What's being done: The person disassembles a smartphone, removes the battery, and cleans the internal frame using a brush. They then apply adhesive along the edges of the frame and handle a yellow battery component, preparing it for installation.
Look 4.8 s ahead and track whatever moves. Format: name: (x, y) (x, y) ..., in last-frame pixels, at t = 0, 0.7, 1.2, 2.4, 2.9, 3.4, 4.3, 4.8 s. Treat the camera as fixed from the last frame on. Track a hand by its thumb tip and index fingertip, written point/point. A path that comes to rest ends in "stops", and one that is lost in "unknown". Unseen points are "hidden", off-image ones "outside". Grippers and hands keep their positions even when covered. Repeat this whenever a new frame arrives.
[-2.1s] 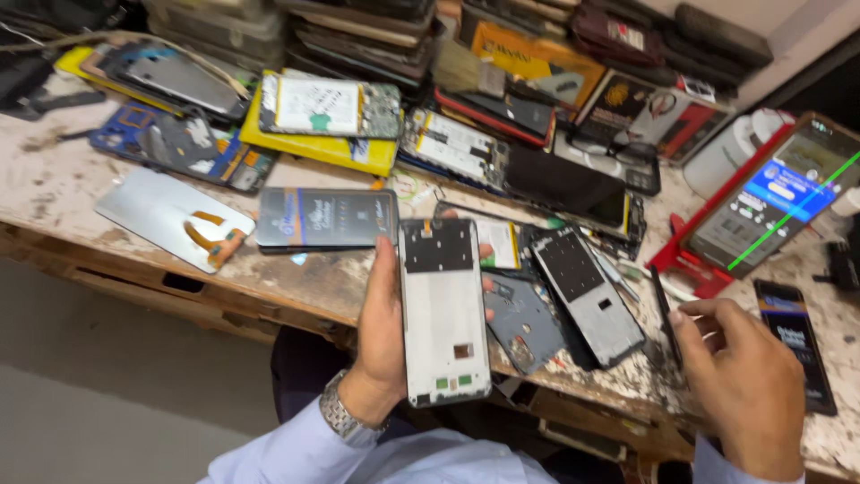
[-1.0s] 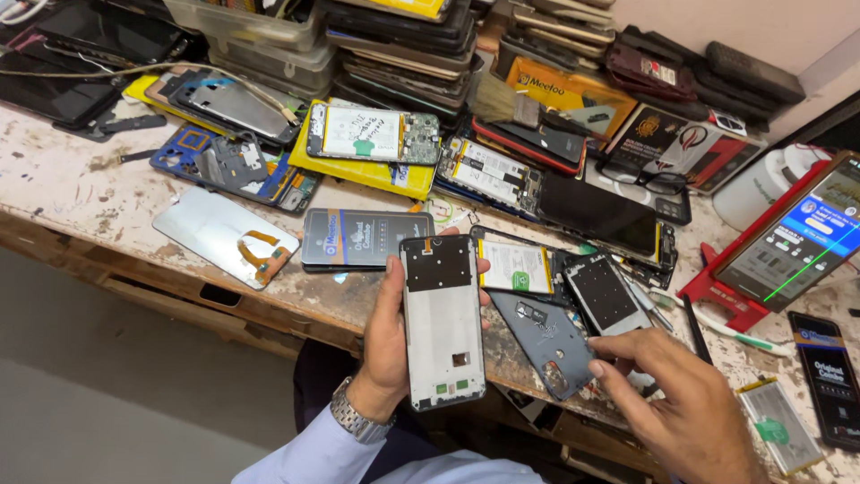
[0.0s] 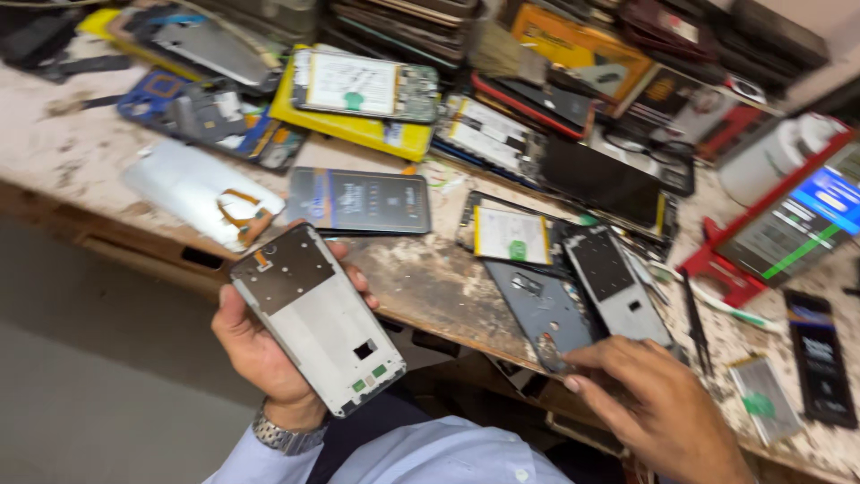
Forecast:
silver and black phone frame: (318, 319) (321, 356) (329, 342) outside outside (526, 368) (519, 397) (519, 393)
yellow and white glue tube: hidden hidden hidden outside outside (621, 317) (649, 320) (653, 325)
small blue glue cap: hidden hidden hidden hidden hidden (540, 248) (548, 298) (553, 298)
left hand: (220, 287)/(306, 225) (224, 320)/(306, 257) (234, 309)/(317, 254) outside unknown
right hand: (574, 387)/(574, 364) (556, 384)/(551, 353) (551, 388)/(547, 357) unknown

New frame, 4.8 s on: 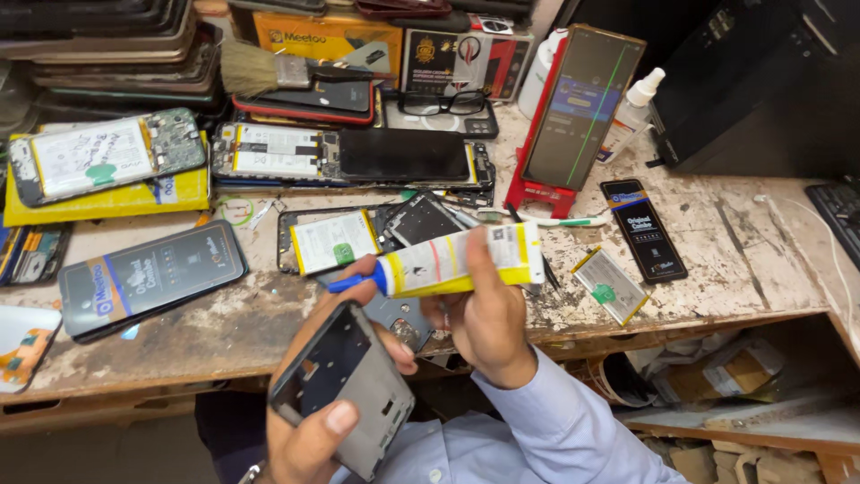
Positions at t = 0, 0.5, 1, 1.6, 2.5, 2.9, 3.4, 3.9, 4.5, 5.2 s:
silver and black phone frame: (345, 387) (281, 361) (353, 370) (365, 373) (362, 376) (361, 376) (361, 378) (358, 380) (360, 374) (352, 366)
yellow and white glue tube: (454, 263) (530, 241) (498, 319) (437, 336) (432, 335) (437, 333) (427, 342) (425, 344) (424, 346) (418, 353)
small blue glue cap: (345, 284) (339, 273) (333, 263) (341, 267) (336, 269) (335, 272) (340, 270) (342, 270) (345, 265) (336, 260)
left hand: (354, 396)/(362, 281) (221, 334)/(281, 246) (241, 317)/(359, 259) (269, 319)/(365, 258) (261, 323)/(362, 262) (260, 325)/(360, 260) (259, 323)/(364, 260) (255, 322)/(366, 258) (253, 316)/(365, 255) (241, 308)/(352, 249)
right hand: (474, 236)/(434, 261) (526, 215)/(476, 244) (478, 292)/(449, 287) (399, 316)/(409, 331) (393, 317)/(408, 329) (396, 315)/(409, 332) (386, 323)/(390, 327) (384, 327)/(386, 328) (384, 325)/(396, 343) (378, 336)/(379, 333)

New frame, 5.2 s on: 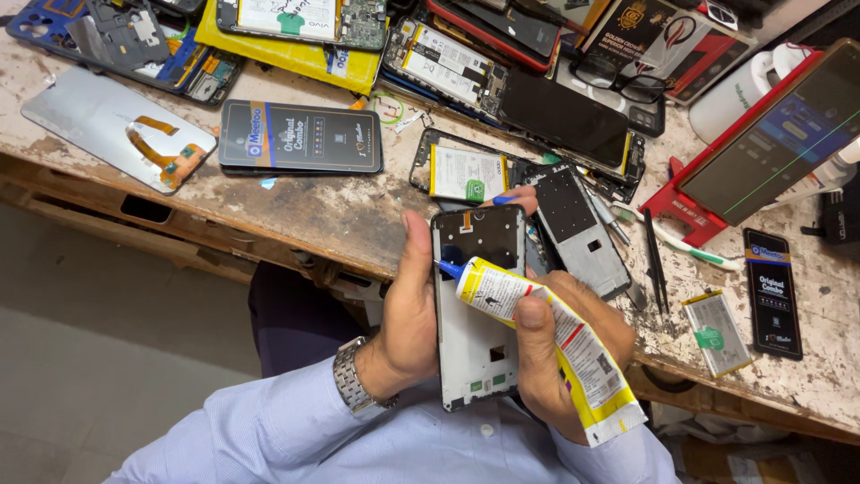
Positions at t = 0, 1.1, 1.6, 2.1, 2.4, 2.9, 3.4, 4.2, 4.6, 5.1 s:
silver and black phone frame: (478, 309) (473, 300) (473, 292) (469, 288) (465, 281) (464, 275) (462, 272) (451, 256) (444, 241) (432, 215)
yellow and white glue tube: (556, 327) (552, 333) (549, 337) (546, 341) (541, 345) (549, 344) (543, 348) (537, 356) (534, 358) (535, 363)
small blue glue cap: (505, 200) (495, 192) (491, 187) (486, 185) (479, 179) (478, 172) (474, 171) (458, 152) (446, 134) (429, 110)
left hand: (399, 208)/(521, 196) (394, 199)/(514, 184) (392, 196)/(509, 181) (389, 192)/(510, 176) (381, 187)/(503, 174) (380, 185)/(502, 171) (380, 180)/(502, 174) (363, 166)/(483, 148) (354, 153)/(475, 138) (332, 135)/(464, 112)
right hand: (526, 293)/(513, 289) (522, 298)/(518, 318) (516, 301)/(514, 322) (511, 305)/(512, 321) (507, 311)/(511, 332) (513, 315)/(511, 334) (508, 314)/(510, 339) (500, 324)/(504, 344) (497, 329)/(503, 345) (497, 332)/(500, 342)

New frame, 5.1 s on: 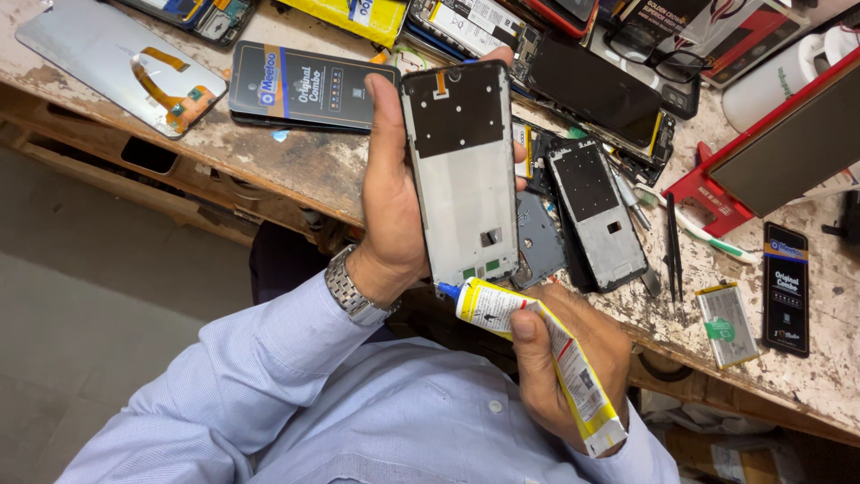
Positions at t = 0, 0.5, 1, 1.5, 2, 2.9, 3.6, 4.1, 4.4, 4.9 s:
silver and black phone frame: (461, 177) (461, 159) (453, 149) (449, 145) (445, 146) (446, 144) (444, 142) (442, 142) (437, 144) (443, 141)
yellow and white glue tube: (555, 340) (563, 344) (564, 344) (567, 345) (573, 345) (581, 339) (595, 327) (606, 321) (611, 317) (621, 312)
small blue glue cap: (470, 60) (466, 34) (456, 17) hidden hidden hidden (447, 2) (447, 0) (442, 3) outside
left hand: (364, 79)/(506, 67) (352, 66)/(499, 39) (337, 69)/(489, 58) (331, 76)/(484, 97) (320, 69)/(477, 76) (325, 70)/(465, 49) (323, 71)/(466, 47) (317, 77)/(467, 50) (312, 69)/(469, 40) (316, 76)/(469, 37)
right hand: (519, 305)/(518, 316) (527, 309)/(523, 321) (529, 308)/(528, 321) (532, 311)/(538, 335) (534, 311)/(536, 329) (549, 301)/(553, 326) (563, 290)/(565, 316) (576, 284)/(577, 314) (581, 281)/(586, 317) (594, 273)/(597, 312)

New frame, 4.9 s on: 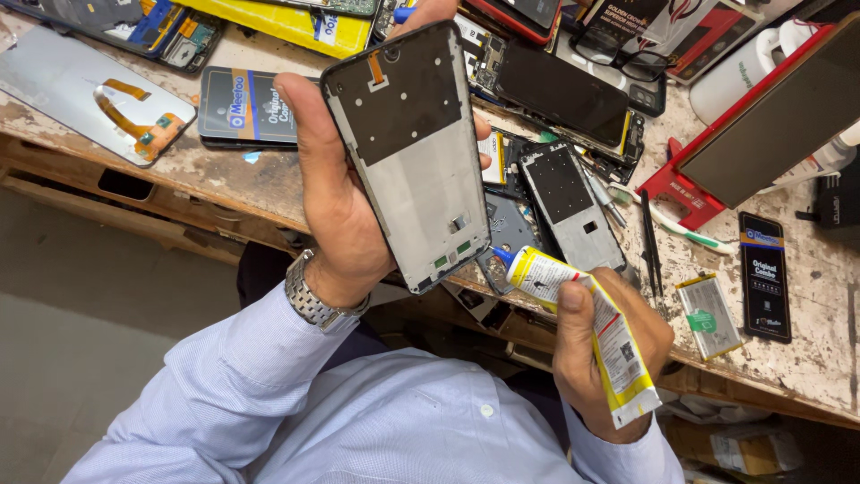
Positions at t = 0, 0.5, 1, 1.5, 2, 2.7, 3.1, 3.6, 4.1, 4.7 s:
silver and black phone frame: (408, 156) (406, 160) (439, 248) (468, 280) (473, 284) (474, 282) (470, 281) (473, 281) (497, 292) (509, 287)
yellow and white glue tube: (598, 313) (597, 316) (662, 289) (627, 256) (618, 257) (623, 255) (641, 252) (622, 251) (631, 248) (635, 255)
small blue glue cap: (403, 15) (401, 20) (451, 124) (494, 158) (500, 161) (501, 159) (487, 157) (487, 157) (496, 159) (492, 154)
left hand: (273, 100)/(428, 52) (273, 93)/(430, 48) (339, 142)/(485, 119) (397, 155)/(524, 160) (405, 159)/(530, 164) (406, 158)/(531, 162) (395, 160)/(520, 157) (395, 163)/(519, 158) (433, 189)/(520, 176) (461, 215)/(517, 162)
right hand: (570, 277)/(576, 314) (569, 279)/(572, 310) (649, 258)/(610, 236) (604, 216)/(603, 214) (592, 213)/(591, 211) (598, 211)/(599, 213) (619, 216)/(622, 210) (602, 207)/(602, 208) (609, 205)/(603, 210) (610, 211)/(605, 214)

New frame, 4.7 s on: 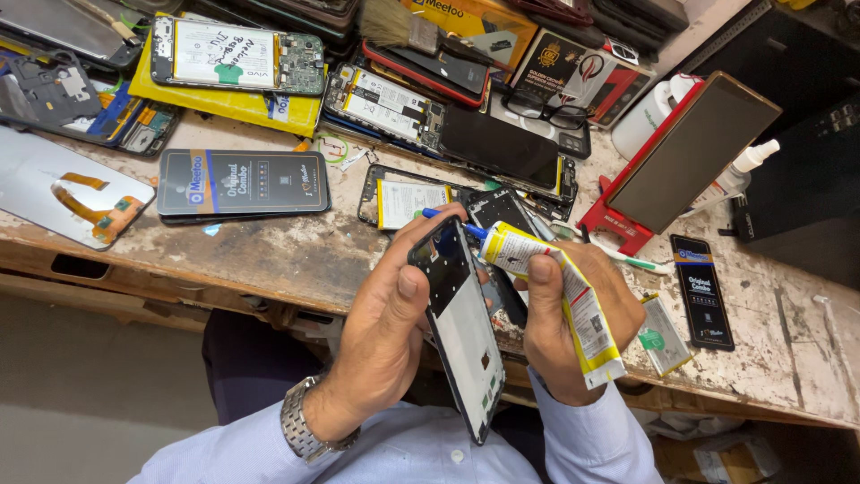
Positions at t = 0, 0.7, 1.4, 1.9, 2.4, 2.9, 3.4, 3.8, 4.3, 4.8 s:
silver and black phone frame: (461, 328) (459, 318) (455, 314) (454, 313) (454, 312) (451, 306) (445, 297) (443, 291) (441, 291) (389, 282)
yellow and white glue tube: (567, 285) (564, 289) (555, 297) (559, 303) (559, 302) (555, 304) (552, 308) (552, 310) (553, 314) (483, 316)
small blue glue cap: (430, 212) (424, 206) (412, 200) (407, 198) (406, 198) (402, 193) (392, 186) (387, 182) (387, 181) hidden
left hand: (407, 271)/(457, 215) (411, 272)/(450, 208) (411, 272)/(439, 206) (406, 270)/(437, 200) (404, 267)/(435, 199) (399, 262)/(428, 193) (389, 254)/(420, 186) (381, 250)/(411, 182) (378, 245)/(412, 175) (400, 277)/(370, 227)
right hand: (539, 249)/(538, 251) (540, 254)/(538, 255) (530, 263)/(528, 262) (531, 268)/(531, 268) (530, 267)/(528, 268) (528, 269)/(527, 270) (530, 275)/(531, 275) (527, 277)/(532, 276) (529, 282)/(532, 279) (514, 274)/(525, 268)

